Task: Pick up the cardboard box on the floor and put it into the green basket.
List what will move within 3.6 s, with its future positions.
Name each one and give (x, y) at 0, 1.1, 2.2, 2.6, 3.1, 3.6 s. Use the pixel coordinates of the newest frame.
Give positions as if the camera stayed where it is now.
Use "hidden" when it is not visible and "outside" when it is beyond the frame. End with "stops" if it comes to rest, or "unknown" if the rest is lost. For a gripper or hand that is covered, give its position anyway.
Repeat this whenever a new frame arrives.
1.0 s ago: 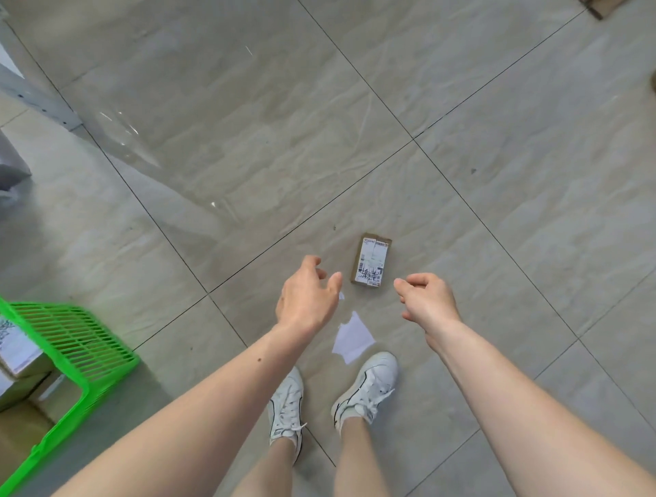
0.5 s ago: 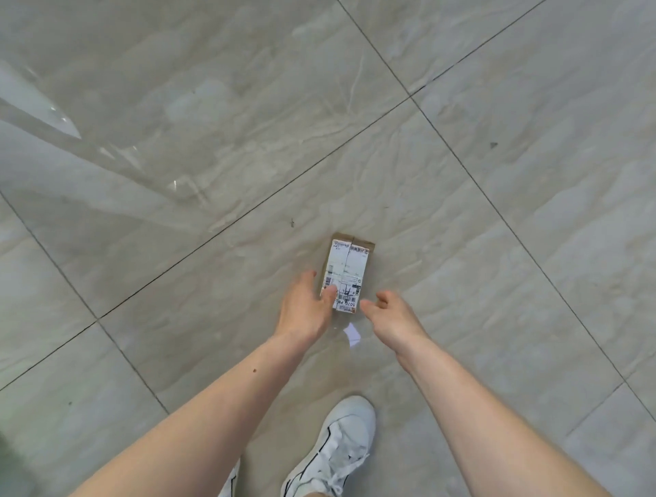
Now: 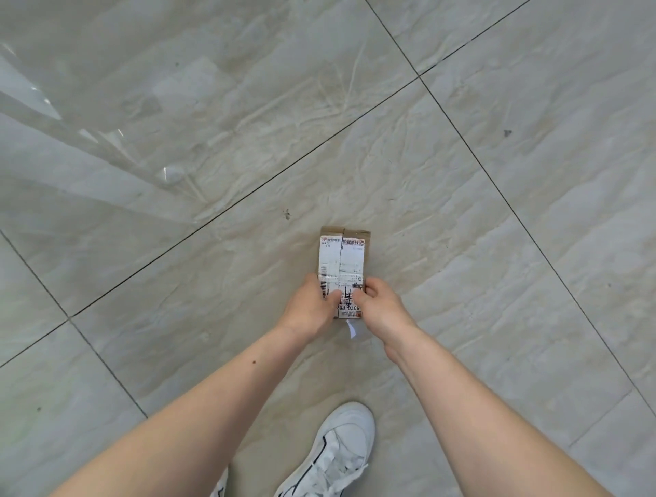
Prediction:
small cardboard box with white shipping label: (343, 273) hidden hidden outside outside outside

